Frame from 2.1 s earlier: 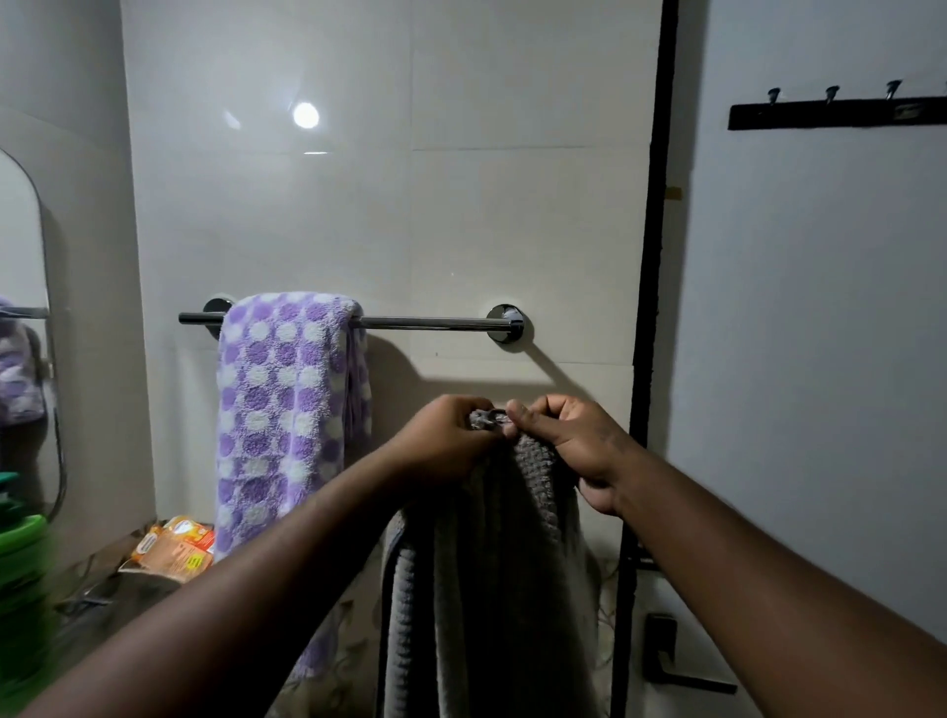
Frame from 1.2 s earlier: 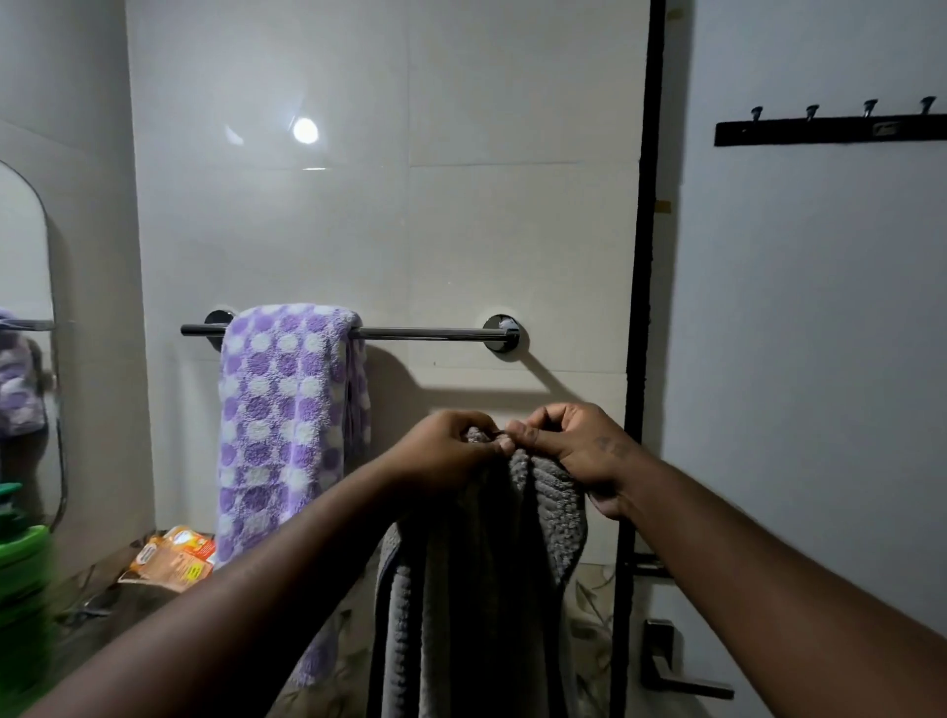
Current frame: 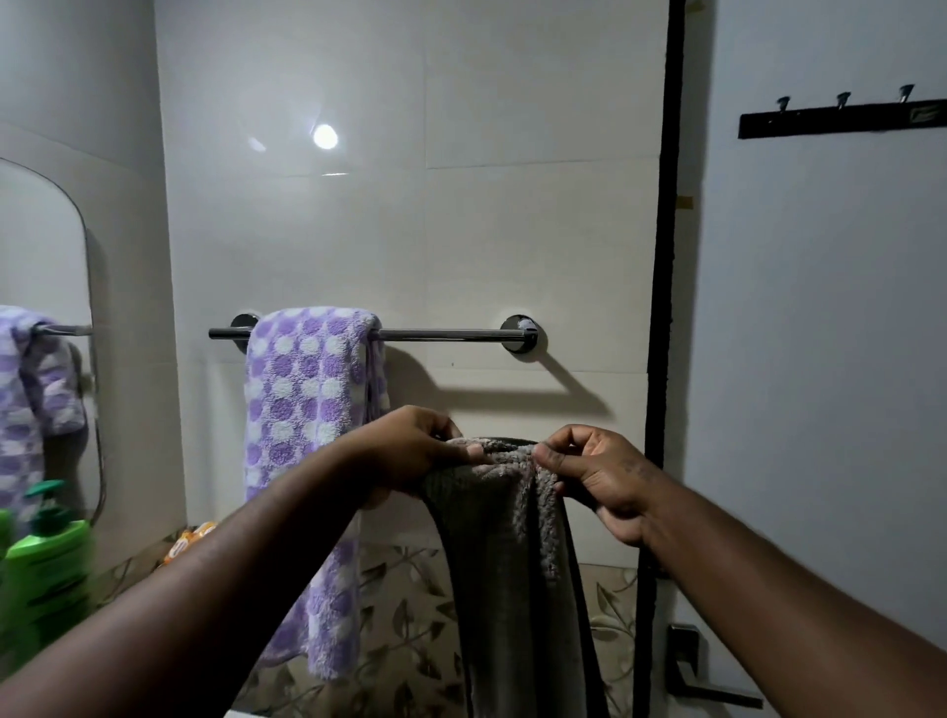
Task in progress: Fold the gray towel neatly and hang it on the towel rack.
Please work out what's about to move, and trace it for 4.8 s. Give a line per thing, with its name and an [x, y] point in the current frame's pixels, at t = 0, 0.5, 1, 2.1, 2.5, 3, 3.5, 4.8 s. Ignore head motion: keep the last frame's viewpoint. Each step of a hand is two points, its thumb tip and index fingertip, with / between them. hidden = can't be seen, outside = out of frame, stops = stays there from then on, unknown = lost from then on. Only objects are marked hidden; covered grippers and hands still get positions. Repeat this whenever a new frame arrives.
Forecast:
gray textured towel: [518, 585] [529, 584] [501, 592] [545, 544] [539, 542] [523, 545] [504, 551] [495, 533]
left hand: [482, 450]/[459, 458] [504, 436]/[502, 433] [497, 446]/[498, 443] [537, 443]/[519, 418] [531, 432]/[520, 414] [480, 451]/[468, 482] [498, 435]/[498, 460] [446, 432]/[420, 462]
right hand: [531, 456]/[548, 453] [509, 409]/[517, 414] [498, 464]/[502, 443] [545, 365]/[539, 369] [538, 354]/[535, 360] [600, 354]/[590, 358] [510, 389]/[511, 416] [546, 382]/[548, 394]

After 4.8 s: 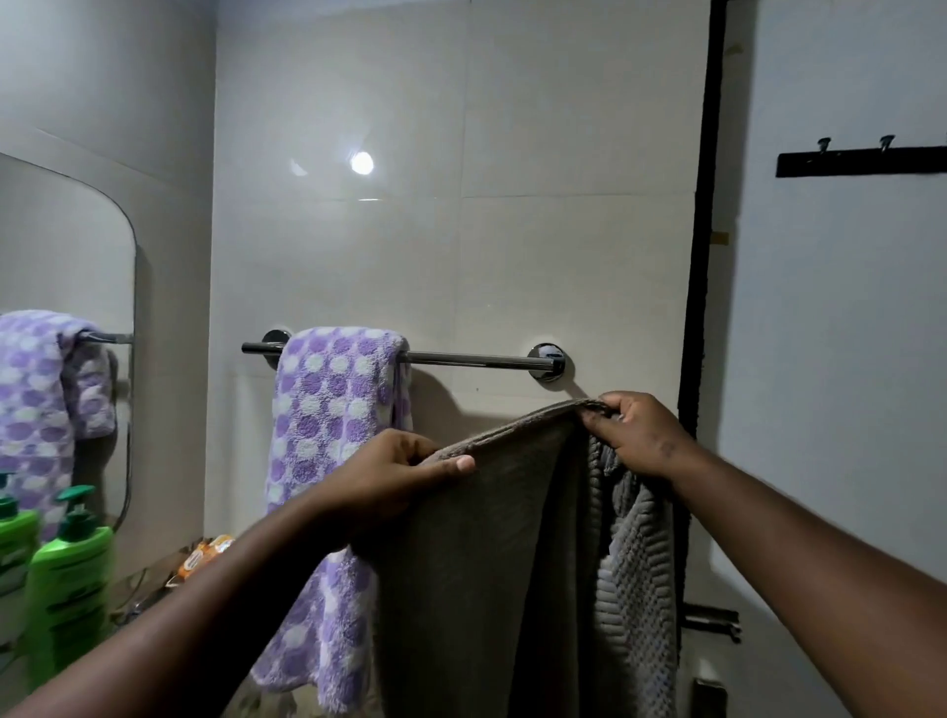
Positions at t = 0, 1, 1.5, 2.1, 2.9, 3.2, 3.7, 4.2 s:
gray textured towel: [521, 570] [511, 594] [508, 590] [530, 562] [596, 529] [592, 514] [500, 513] [513, 523]
left hand: [476, 462]/[447, 490] [523, 433]/[521, 440] [507, 427]/[512, 415] [531, 486]/[532, 410] [491, 564]/[464, 517] [464, 555]/[443, 546] [399, 341]/[364, 362] [466, 375]/[452, 402]
right hand: [575, 414]/[577, 426] [526, 418]/[537, 411] [529, 433]/[517, 410] [601, 370]/[615, 356] [631, 324]/[649, 311] [642, 318]/[660, 305] [670, 389]/[650, 374] [585, 381]/[560, 381]

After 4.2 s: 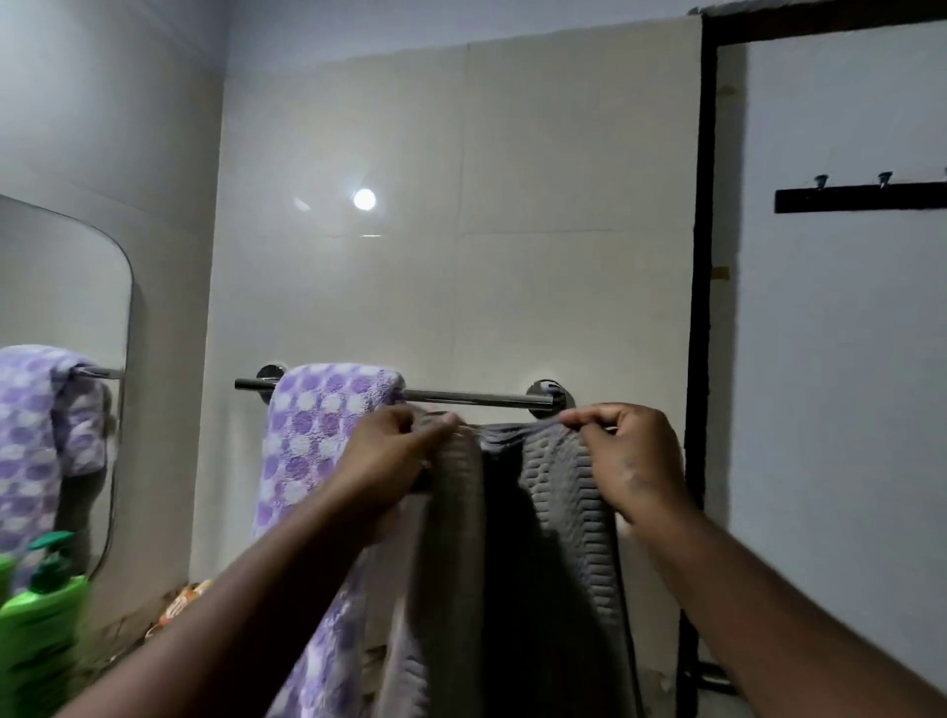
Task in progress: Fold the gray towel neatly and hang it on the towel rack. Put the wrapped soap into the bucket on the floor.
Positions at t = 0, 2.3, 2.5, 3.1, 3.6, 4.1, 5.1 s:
gray textured towel: [511, 577] hidden hidden [452, 552] [461, 503] stops
orange wrapped soap pack: [180, 604] [180, 604] [180, 604] [180, 604] [180, 604] [180, 604] [202, 618]

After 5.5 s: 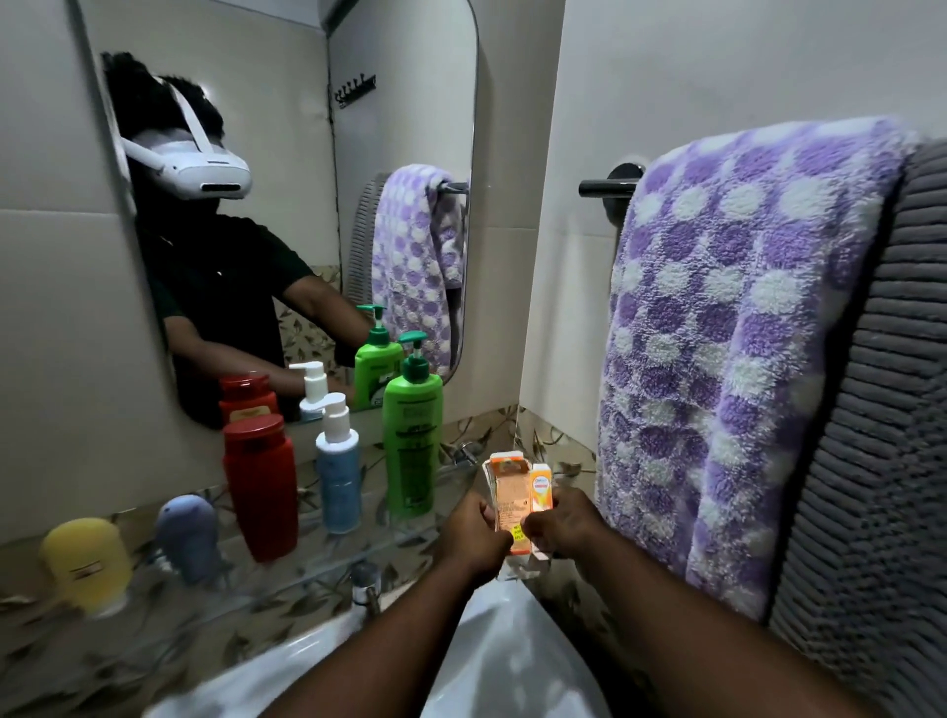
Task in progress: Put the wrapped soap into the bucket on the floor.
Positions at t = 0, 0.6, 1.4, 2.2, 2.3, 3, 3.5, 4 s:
orange wrapped soap pack: [518, 502] [464, 664] outside outside outside outside outside outside
left hand: [504, 542]/[494, 527] [442, 700]/[430, 691] outside outside outside outside outside outside
right hand: [529, 535]/[523, 520] [480, 694]/[473, 684] outside outside outside outside outside outside

